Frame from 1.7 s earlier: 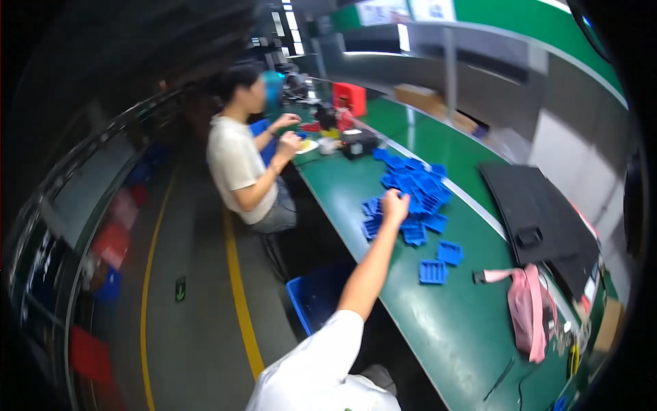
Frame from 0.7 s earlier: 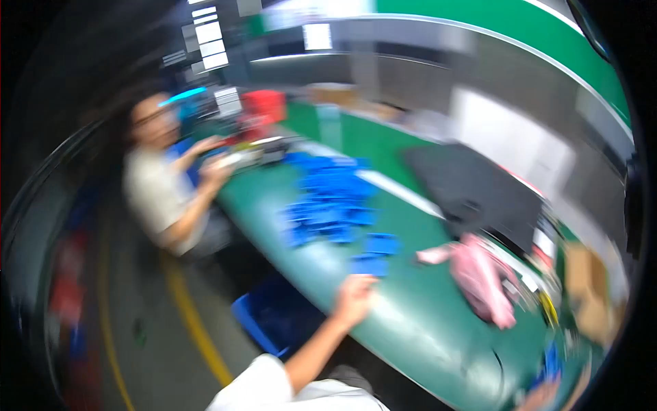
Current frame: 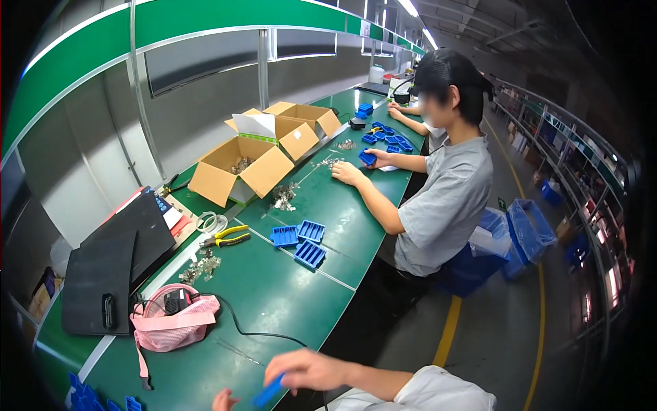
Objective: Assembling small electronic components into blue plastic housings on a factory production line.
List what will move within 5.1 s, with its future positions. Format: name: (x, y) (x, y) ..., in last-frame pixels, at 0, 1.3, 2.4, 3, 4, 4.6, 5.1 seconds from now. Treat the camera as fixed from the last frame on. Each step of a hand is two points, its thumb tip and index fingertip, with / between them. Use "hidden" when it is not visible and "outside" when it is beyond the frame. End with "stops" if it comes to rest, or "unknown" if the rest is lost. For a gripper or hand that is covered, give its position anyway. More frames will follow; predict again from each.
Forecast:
blue plastic battery housing: (270, 391) (288, 392) (285, 391) (285, 390) (266, 404) (277, 384) (276, 384)
left hand: outside/(225, 397) (277, 397)/(272, 392) (276, 393)/(270, 384) (295, 401)/(273, 371) (284, 410)/(245, 392) (279, 394)/(249, 375) (261, 383)/(260, 376)
right hand: (283, 381)/(270, 383) (284, 398)/(289, 391) (289, 401)/(286, 389) (295, 397)/(285, 385) outside (281, 373)/(269, 361) (279, 371)/(271, 369)

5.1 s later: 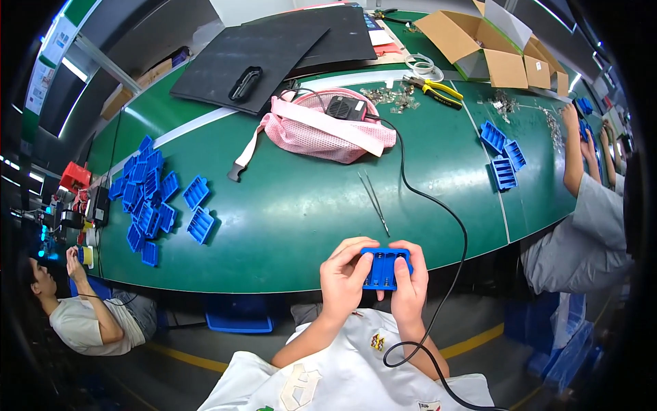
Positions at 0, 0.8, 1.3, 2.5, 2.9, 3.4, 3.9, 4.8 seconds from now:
blue plastic battery housing: (385, 268) (370, 264) (346, 265) (345, 272) (381, 275) (360, 295) (357, 294) (347, 293)
left hand: (371, 256)/(376, 247) (369, 260)/(365, 251) (341, 261)/(338, 257) (345, 267)/(341, 259) (371, 284)/(365, 271) (349, 306)/(346, 291) (352, 296)/(343, 280) (336, 293)/(333, 276)
right hand: (401, 258)/(394, 249) (374, 259)/(376, 250) (348, 260)/(351, 249) (359, 261)/(351, 256) (397, 266)/(390, 259) (363, 300)/(365, 283) (357, 296)/(361, 284) (342, 297)/(344, 283)

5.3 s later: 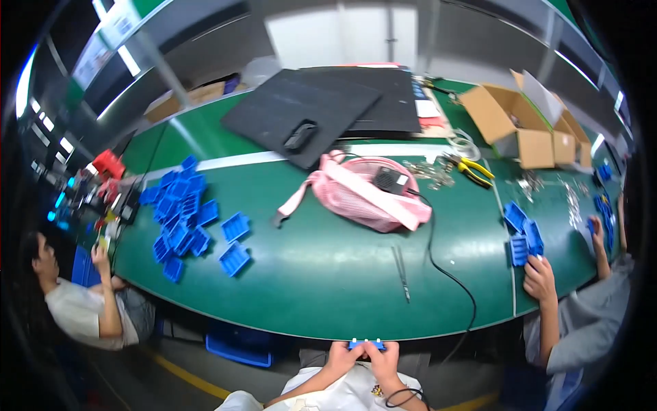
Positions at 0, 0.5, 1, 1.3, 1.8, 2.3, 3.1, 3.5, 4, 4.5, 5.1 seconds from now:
blue plastic battery housing: (366, 346) (344, 342) (345, 341) (351, 338) (353, 348) (363, 352) (366, 362) (363, 358) (352, 361) (360, 357) (360, 361)
left hand: (363, 342)/(363, 337) (340, 342)/(342, 333) (341, 338)/(340, 338) (340, 337)/(341, 334) (344, 342)/(347, 340) (349, 353)/(361, 348) (353, 350)/(367, 359) (361, 353)/(367, 347) (360, 360)/(351, 337) (355, 352)/(358, 337) (360, 356)/(357, 344)
right hand: (363, 344)/(364, 340) (346, 346)/(346, 335) (348, 343)/(346, 335) (348, 342)/(348, 337) (349, 347)/(347, 344) (364, 352)/(361, 348) (370, 352)/(362, 359) (370, 352)/(363, 354) (370, 369)/(374, 348) (382, 350)/(375, 343) (372, 362)/(372, 353)

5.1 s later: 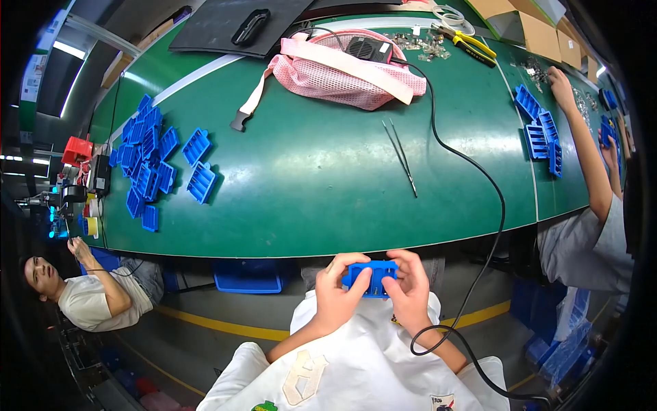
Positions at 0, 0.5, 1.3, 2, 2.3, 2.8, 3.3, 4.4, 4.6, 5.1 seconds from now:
blue plastic battery housing: (372, 278) (373, 259) (355, 263) (377, 270) (376, 267) (376, 262) (327, 273) hidden hidden hidden
blue plastic battery housing: (201, 182) (201, 182) (201, 182) (201, 182) (201, 182) (201, 182) (201, 182) (168, 184) (173, 169) (166, 172)
blue plastic battery housing: (196, 146) (196, 146) (196, 146) (196, 146) (196, 146) (196, 146) (196, 146) (175, 157) (178, 145) (175, 147)
left hand: (371, 273)/(365, 258) (366, 265)/(365, 252) (354, 259)/(352, 254) (359, 267)/(374, 258) (361, 266)/(373, 263) (366, 262)/(380, 275) (329, 260)/(331, 252) (203, 176)/(184, 158) (197, 168)/(180, 153) (192, 165)/(175, 155)
right hand: (385, 278)/(384, 267) (375, 266)/(380, 249) (354, 261)/(355, 247) (382, 265)/(374, 263) (383, 263)/(375, 265) (390, 261)/(385, 270) (378, 274)/(370, 272) (443, 284)/(440, 289) (506, 260)/(503, 264) (547, 169)/(569, 161)

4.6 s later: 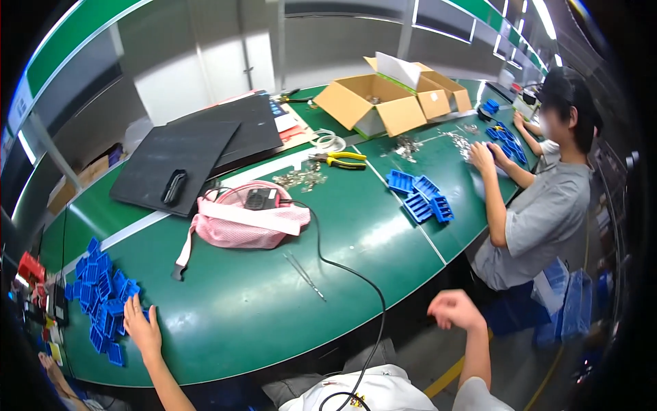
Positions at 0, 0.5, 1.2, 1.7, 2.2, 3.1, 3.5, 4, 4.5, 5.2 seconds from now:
blue plastic battery housing: (441, 209) (443, 209) (482, 200) (272, 324) (265, 338) (271, 342) (275, 341) (271, 342) (251, 350) (267, 346)
blue plastic battery housing: (129, 311) (124, 314) (136, 324) stops
left hand: (149, 312)/(133, 298) (144, 310)/(128, 299) (190, 322)/(165, 303) (287, 325)/(266, 316) (244, 334)/(241, 316) (253, 336)/(251, 327) (259, 338)/(257, 331) (267, 335)/(264, 330) (244, 343)/(241, 338) (260, 340)/(257, 335)
right hand: (434, 307)/(434, 311) (439, 219)/(456, 199) (477, 208)/(469, 173) (319, 320)/(314, 256) (340, 398)/(335, 394) (275, 337)/(270, 316) (276, 333)/(272, 319) (273, 331)/(273, 324) (355, 277)/(370, 248) (273, 328)/(266, 327)

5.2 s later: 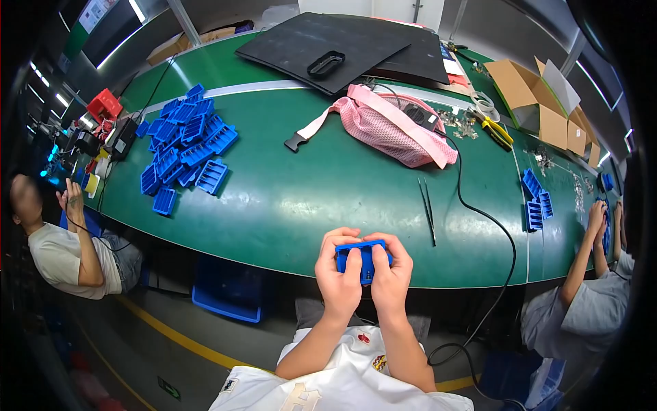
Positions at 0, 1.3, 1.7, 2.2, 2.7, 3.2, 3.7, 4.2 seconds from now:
blue plastic battery housing: (362, 261) (371, 295) (372, 296) (363, 307) (366, 304) (365, 305) (366, 312) (369, 307)
left hand: (358, 251)/(358, 245) (363, 304)/(354, 284) (372, 298)/(371, 283) (358, 308)/(367, 288) (349, 297)/(363, 296) (352, 300)/(359, 294) (353, 296)/(361, 310) (368, 306)/(368, 299)
right hand: (378, 246)/(371, 241) (373, 297)/(373, 287) (374, 298)/(373, 288) (362, 310)/(363, 298) (370, 299)/(364, 304) (371, 300)/(367, 302) (368, 309)/(364, 310) (381, 296)/(367, 301)

